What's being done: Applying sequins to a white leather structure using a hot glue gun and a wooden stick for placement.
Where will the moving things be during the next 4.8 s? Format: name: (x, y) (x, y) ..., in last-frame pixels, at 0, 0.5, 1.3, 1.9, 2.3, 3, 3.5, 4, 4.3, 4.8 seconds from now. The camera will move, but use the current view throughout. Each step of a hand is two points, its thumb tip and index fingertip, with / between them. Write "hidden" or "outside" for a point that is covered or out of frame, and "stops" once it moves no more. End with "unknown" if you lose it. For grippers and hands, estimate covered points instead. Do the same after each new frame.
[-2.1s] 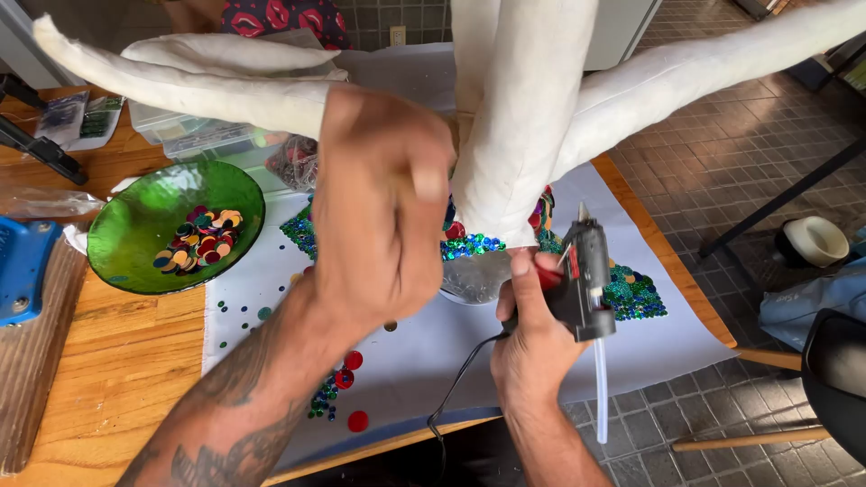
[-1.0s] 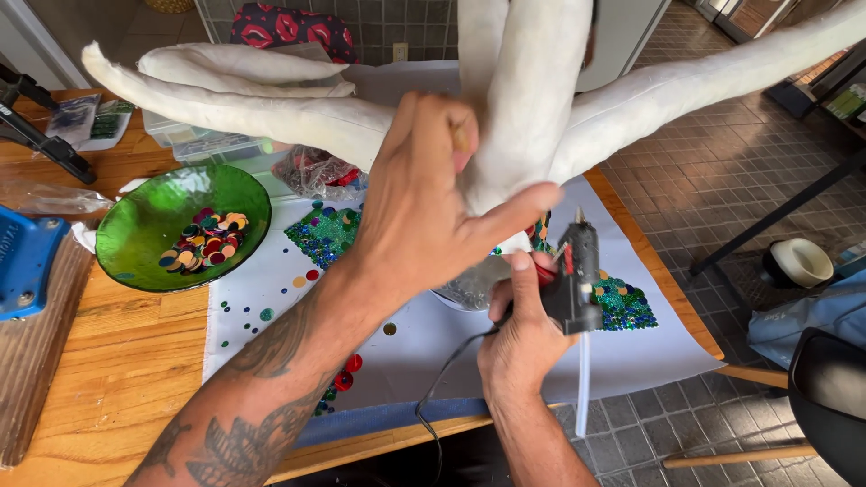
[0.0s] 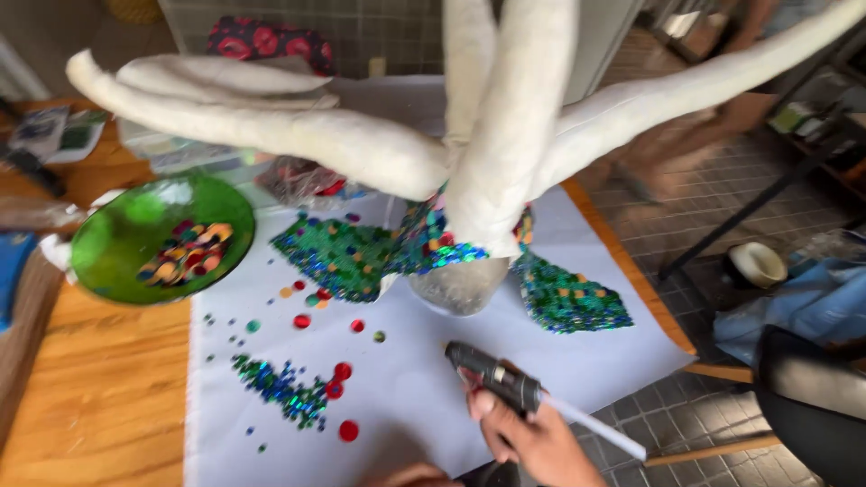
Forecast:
black hot glue gun: (498, 379) (469, 368) (470, 368) (549, 364) (553, 355) (592, 374) (613, 383) (588, 372) (583, 357) (559, 356)
thin wooden stick: (335, 393) (267, 383) (287, 387) (295, 360) (306, 346) (279, 360) (294, 375) (297, 378) (299, 357) (295, 366)
left hand: (453, 478)/(463, 473) (282, 389)/(292, 376) (295, 392)/(302, 385) (303, 364)/(312, 356) (324, 352)/(327, 335) (286, 364)/(292, 358) (298, 381)/(302, 378) (299, 382)/(307, 384) (305, 366)/(311, 363) (302, 374)/(305, 375)
right hand: (477, 403)/(465, 391) (455, 387)/(446, 402) (457, 385)/(448, 400) (537, 394)/(509, 374) (543, 375)/(519, 352) unknown

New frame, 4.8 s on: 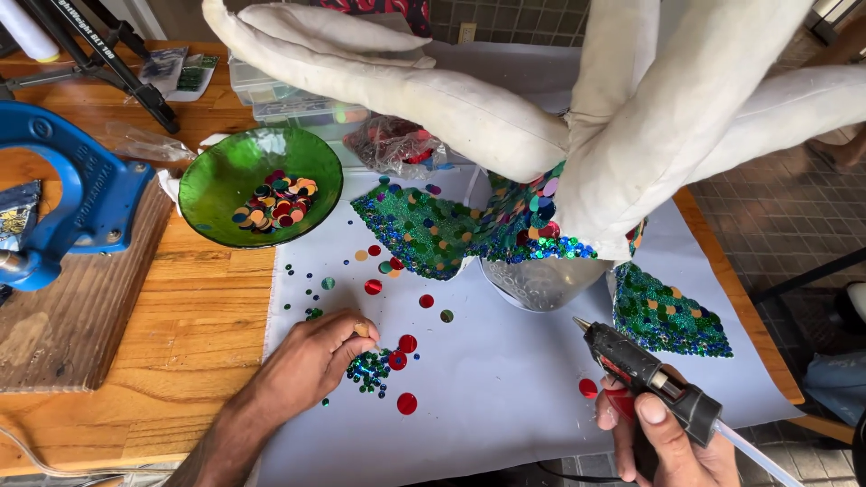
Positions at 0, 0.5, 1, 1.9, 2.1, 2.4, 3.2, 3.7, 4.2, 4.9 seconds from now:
black hot glue gun: (649, 379) (631, 378) (679, 342) (649, 292) (651, 294) (662, 308) (663, 321) (655, 406) (676, 389) (700, 320)
thin wooden stick: (363, 330) (375, 321) (394, 308) (528, 254) (538, 253) (557, 265) (571, 291) (548, 336) (558, 319) (570, 300)
left hand: (369, 340)/(371, 341) (360, 354)/(380, 354) (403, 314)/(411, 308) (544, 251)/(550, 250) (551, 250)/(561, 247) (564, 251)/(576, 255) (572, 257)/(589, 270) (561, 331)/(572, 324) (406, 459)/(383, 475) (561, 302)/(573, 301)
right hand: (647, 393)/(605, 375) (627, 395)/(591, 369) (676, 361)/(630, 351) (646, 300)/(614, 337) (650, 305)/(613, 333) (663, 324)/(617, 334) (666, 338)/(617, 335) (673, 440)/(607, 411) (670, 413)/(625, 393) (659, 324)/(636, 320)

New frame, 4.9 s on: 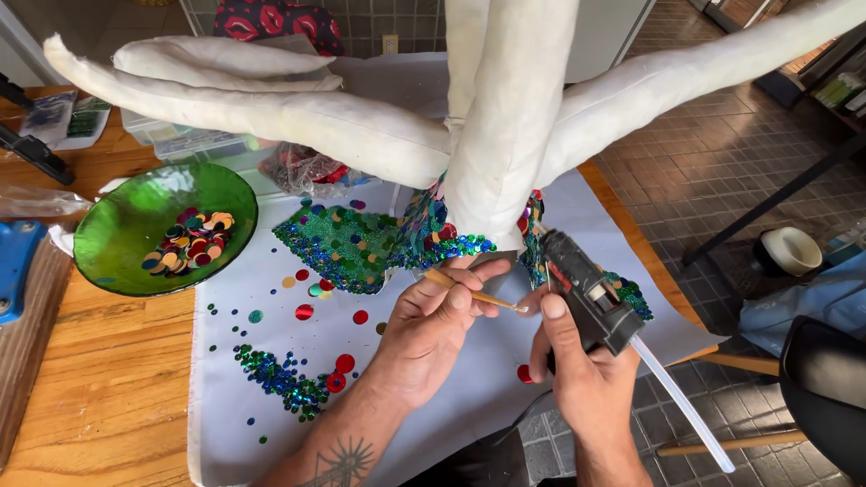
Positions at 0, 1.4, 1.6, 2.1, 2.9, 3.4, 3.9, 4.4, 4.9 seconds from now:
black hot glue gun: (589, 291) (557, 282) (562, 286) (555, 284) (505, 371) (484, 362) (507, 364) (492, 346) (485, 352)
thin wooden stick: (474, 292) (474, 289) (474, 289) (475, 291) (280, 352) (267, 363) (270, 363) (260, 356) (272, 358)
left hand: (465, 295)/(477, 292) (463, 289)/(478, 288) (463, 290)/(478, 288) (464, 291)/(479, 290) (290, 354)/(298, 345) (274, 368)/(281, 360) (277, 365)/(287, 358) (268, 362)/(276, 360) (280, 362)/(286, 355)
right hand: (554, 301)/(538, 300) (547, 289)/(536, 321) (553, 295)/(539, 324) (544, 290)/(539, 326) (487, 383)/(475, 362) (465, 375)/(454, 365) (483, 379)/(471, 366) (461, 367)/(457, 353) (453, 370)/(449, 362)

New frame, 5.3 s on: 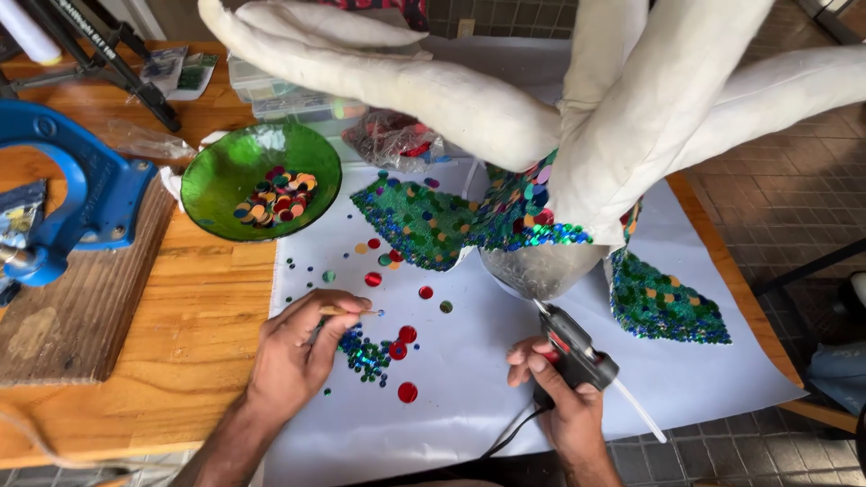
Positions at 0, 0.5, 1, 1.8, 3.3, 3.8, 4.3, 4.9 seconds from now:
black hot glue gun: (576, 348) (679, 315) (678, 295) (674, 293) (671, 303) (647, 329) (728, 366) (641, 303)
thin wooden stick: (341, 311) (550, 258) (570, 253) (577, 249) (515, 266) (525, 441) (472, 453) (468, 429)
left hand: (350, 315)/(360, 313) (555, 253)/(558, 261) (579, 235)/(591, 243) (589, 236)/(595, 236) (518, 266)/(521, 261) (535, 472)/(529, 481) outside (484, 442)/(483, 460)
right hand: (535, 363)/(533, 351) (619, 337)/(626, 316) (619, 321)/(628, 303) (615, 319)/(624, 300) (611, 330)/(618, 316) (598, 330)/(603, 308) (681, 341)/(698, 365) (609, 308)/(607, 301)

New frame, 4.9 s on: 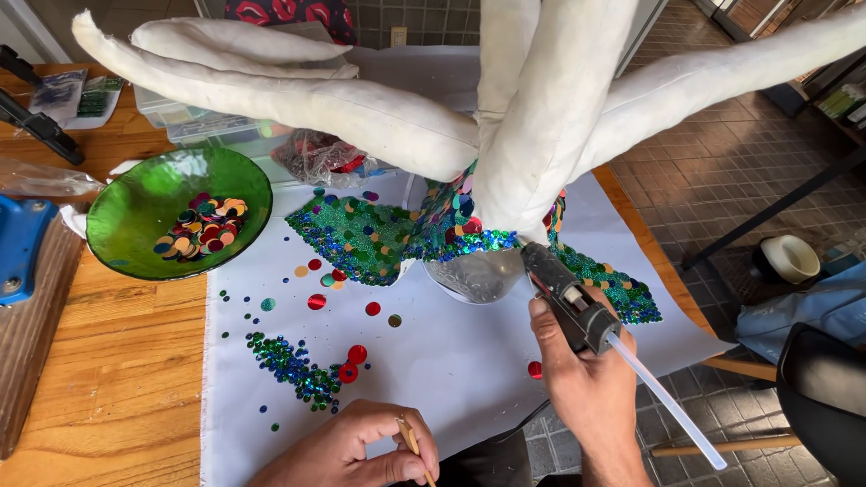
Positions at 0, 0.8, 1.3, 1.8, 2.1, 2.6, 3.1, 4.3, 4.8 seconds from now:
black hot glue gun: (568, 298) (623, 246) (597, 257) (584, 249) (597, 245) (655, 277) (647, 415) (535, 464) (490, 415)
thin wooden stick: (414, 448) (488, 297) (488, 296) (488, 295) (489, 294) (485, 298) (477, 367) (382, 410) (288, 379)
left hand: (431, 459)/(431, 476) (478, 297)/(494, 292) (479, 294)/(493, 291) (479, 292)/(492, 291) (478, 292)/(490, 292) (478, 296)/(488, 299) (477, 366)/(485, 368) (386, 417)/(393, 404) (305, 387)/(307, 379)
right hand: (539, 307)/(539, 299) (544, 244)/(609, 218) (515, 244)/(551, 221) (511, 239)/(562, 222) (512, 239)/(599, 212) (583, 255)/(620, 253) (583, 366)/(568, 407) (474, 474)/(481, 474) (457, 421)/(456, 418)

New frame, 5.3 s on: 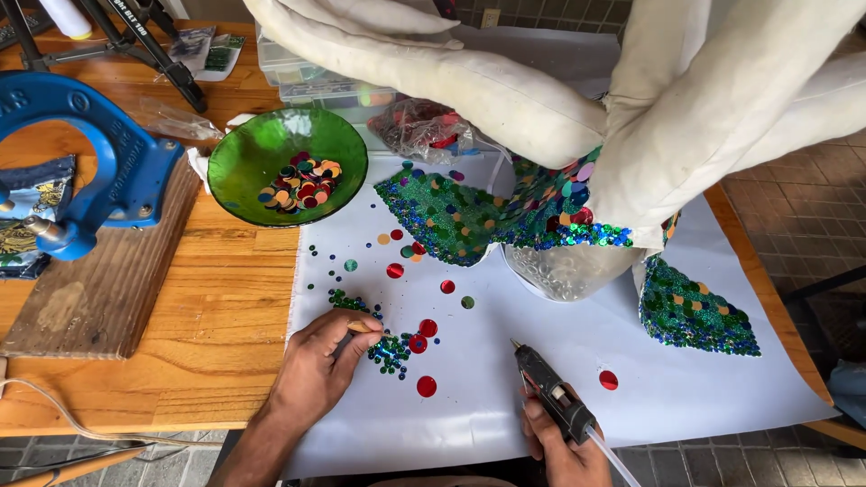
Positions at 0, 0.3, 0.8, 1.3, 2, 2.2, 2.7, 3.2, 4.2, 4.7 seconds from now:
black hot glue gun: (552, 392) (556, 391) (617, 390) (695, 311) (685, 298) (689, 299) (715, 322) (723, 338) (832, 395) (772, 327)
thin wooden stick: (363, 327) (369, 330) (389, 321) (472, 292) (579, 253) (584, 249) (604, 260) (617, 271) (569, 285) (570, 258)
small green sequin: hidden hidden (428, 324) (529, 294) (629, 247) (639, 242) hidden hidden hidden hidden
left hand: (374, 336)/(376, 328) (379, 338)/(381, 333) (399, 326)/(400, 318) (488, 298)/(491, 290) (594, 256)/(599, 249) (603, 249)/(610, 246) (616, 242)/(636, 245) (598, 238)/(646, 250) (598, 311)/(602, 294) (616, 251)/(601, 270)
right hand: (532, 401)/(521, 389) (535, 403)/(524, 387) (593, 400)/(580, 390) (702, 323)/(648, 327) (690, 305)/(639, 328) (694, 305)/(644, 332) (711, 336)/(659, 317) (719, 356)/(676, 319) (716, 367)/(750, 366) (687, 313)/(740, 270)

